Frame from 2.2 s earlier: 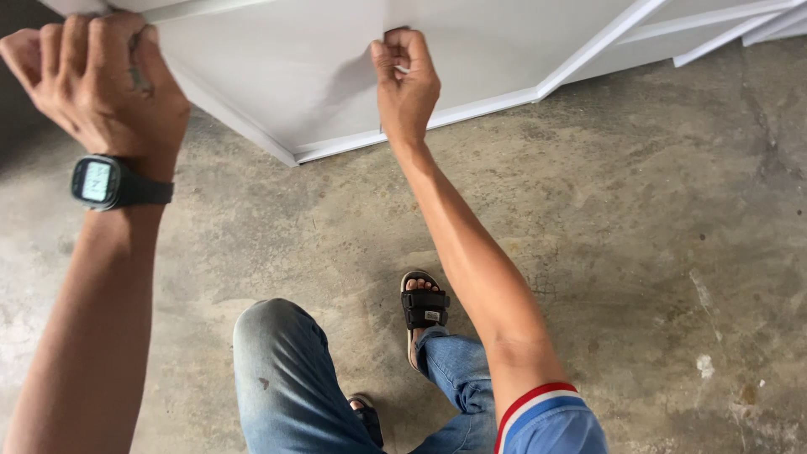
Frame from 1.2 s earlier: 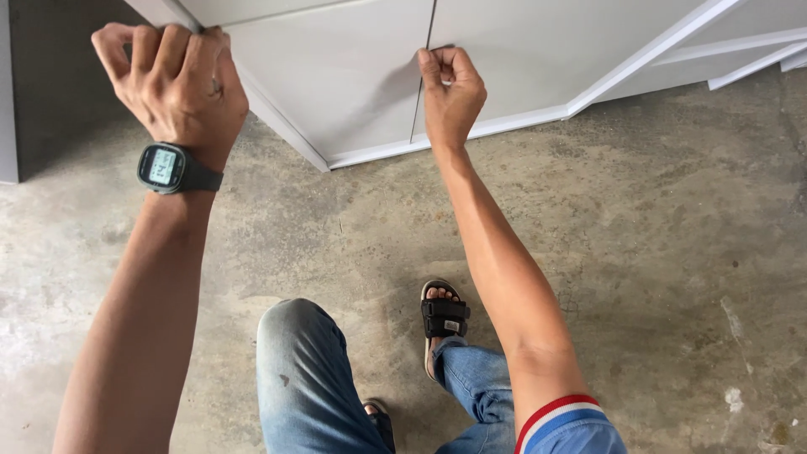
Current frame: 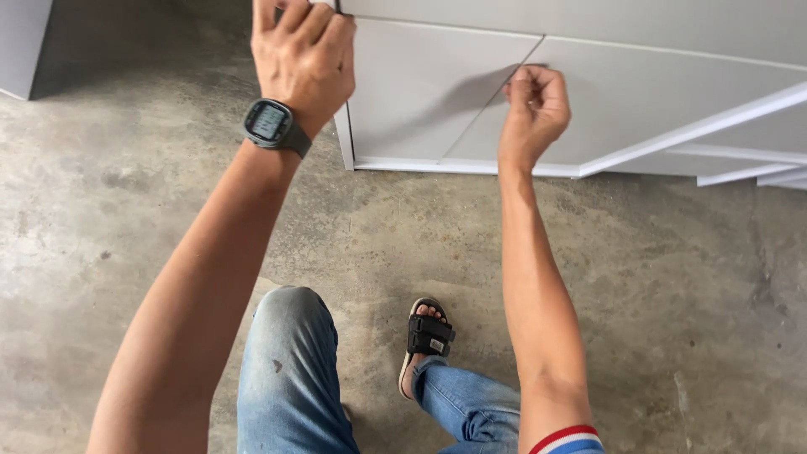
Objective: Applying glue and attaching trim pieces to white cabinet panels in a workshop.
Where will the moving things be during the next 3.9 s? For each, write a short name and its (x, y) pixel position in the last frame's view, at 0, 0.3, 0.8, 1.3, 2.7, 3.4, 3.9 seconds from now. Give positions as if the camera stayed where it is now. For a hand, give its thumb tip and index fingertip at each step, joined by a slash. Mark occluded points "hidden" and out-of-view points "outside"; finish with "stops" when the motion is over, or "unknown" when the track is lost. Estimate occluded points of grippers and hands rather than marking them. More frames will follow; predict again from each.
left hand: (332, 19)/(344, 31) (332, 14)/(344, 29) (329, 17)/(345, 24) (318, 20)/(336, 18) (296, 40)/(318, 43) (274, 31)/(291, 41) (312, 18)/(326, 25)
right hand: (522, 70)/(518, 74) (538, 49)/(534, 38) (546, 68)/(538, 34) (544, 82)/(533, 35) (544, 86)/(535, 38) (541, 73)/(526, 28) (531, 78)/(517, 47)

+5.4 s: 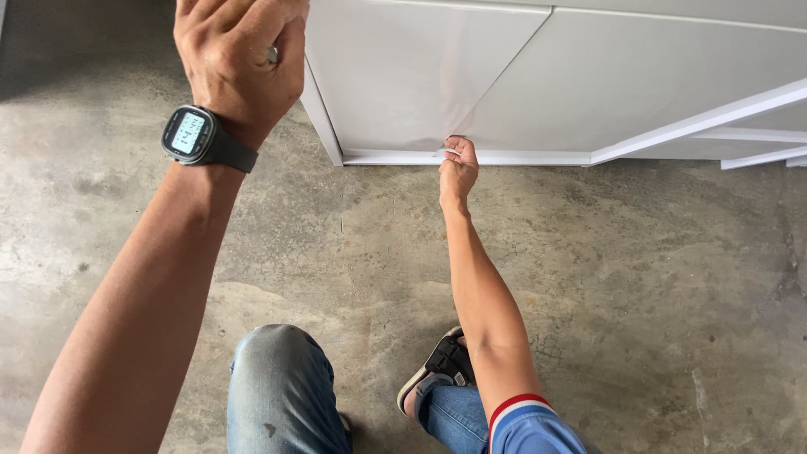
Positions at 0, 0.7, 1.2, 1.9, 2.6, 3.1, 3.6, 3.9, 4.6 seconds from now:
white rectangular cabinet panel: (406, 76) (390, 72) (391, 72) (362, 130) hidden hidden hidden hidden hidden
left hand: (276, 8)/(293, 24) (268, 4)/(284, 21) (255, 11)/(280, 16) (407, 143)/(384, 100) unknown
right hand: (447, 169)/(447, 142) (443, 167)/(442, 144) (435, 179)/(435, 147) (418, 168)/(435, 145) unknown

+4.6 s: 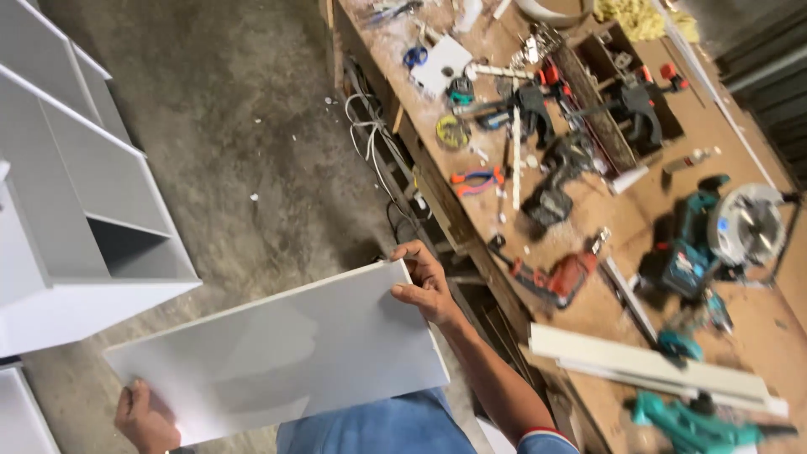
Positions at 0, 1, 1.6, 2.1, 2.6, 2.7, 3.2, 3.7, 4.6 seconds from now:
white rectangular cabinet panel: (277, 356) outside outside outside outside outside outside outside outside
left hand: (141, 381)/(150, 382) outside outside outside outside outside outside outside outside
right hand: (395, 290)/(396, 256) (389, 4)/(386, 13) (398, 37)/(378, 53) (388, 2)/(385, 16) outside outside outside outside outside

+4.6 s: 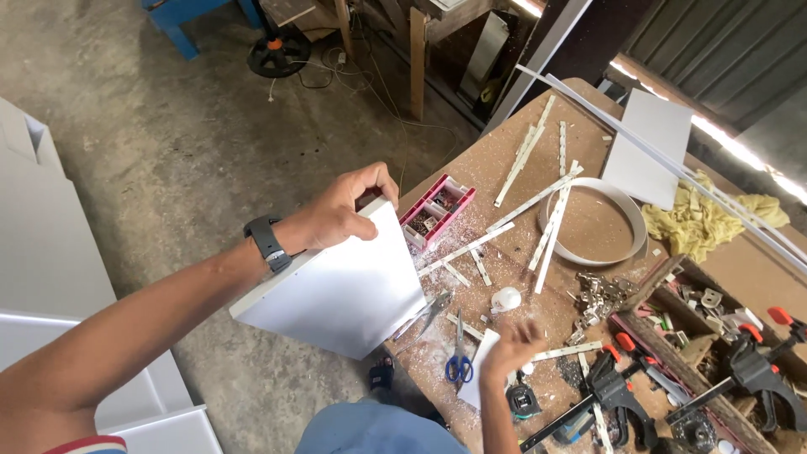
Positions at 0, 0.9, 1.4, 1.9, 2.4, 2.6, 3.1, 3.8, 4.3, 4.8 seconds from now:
white rectangular cabinet panel: (340, 288) (352, 297) (363, 303) (371, 306) (370, 307) (370, 308) stops
white glue bottle with thin nozzle: (506, 300) (509, 279) (564, 301) (571, 301) (571, 301) (571, 299) (576, 295) (582, 295) (584, 295) (586, 288)
left hand: (373, 232)/(386, 205) (403, 243)/(420, 210) (438, 261)/(454, 232) (451, 269)/(466, 227) (448, 266)/(466, 221) (448, 267)/(467, 221) (450, 266)/(469, 220) stops
right hand: (507, 318)/(531, 322) (495, 294)/(512, 265) (555, 331)/(566, 275) (562, 325)/(563, 283) (559, 325)/(566, 284) (560, 326)/(567, 283) (562, 323)/(574, 277) (564, 320)/(577, 271) (560, 317)/(575, 274) (564, 310)/(577, 277)

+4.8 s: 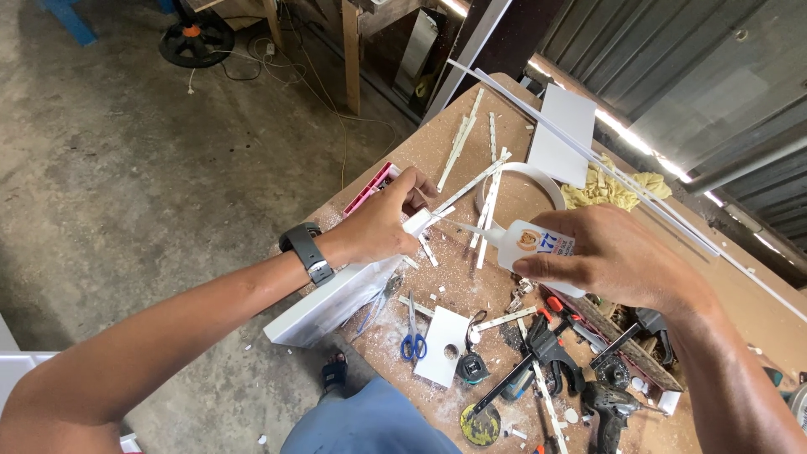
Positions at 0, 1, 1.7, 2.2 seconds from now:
white rectangular cabinet panel: (338, 293) (344, 290) (356, 296) (357, 300)
white glue bottle with thin nozzle: (533, 247) (466, 192) (471, 192) (475, 195)
left hand: (414, 245)/(431, 196) (407, 234)/(395, 212) (421, 240)/(407, 227) (423, 241)/(412, 228)
right hand: (517, 267)/(524, 241) (467, 208)/(475, 162) (476, 207)/(476, 159) (459, 219)/(482, 170)

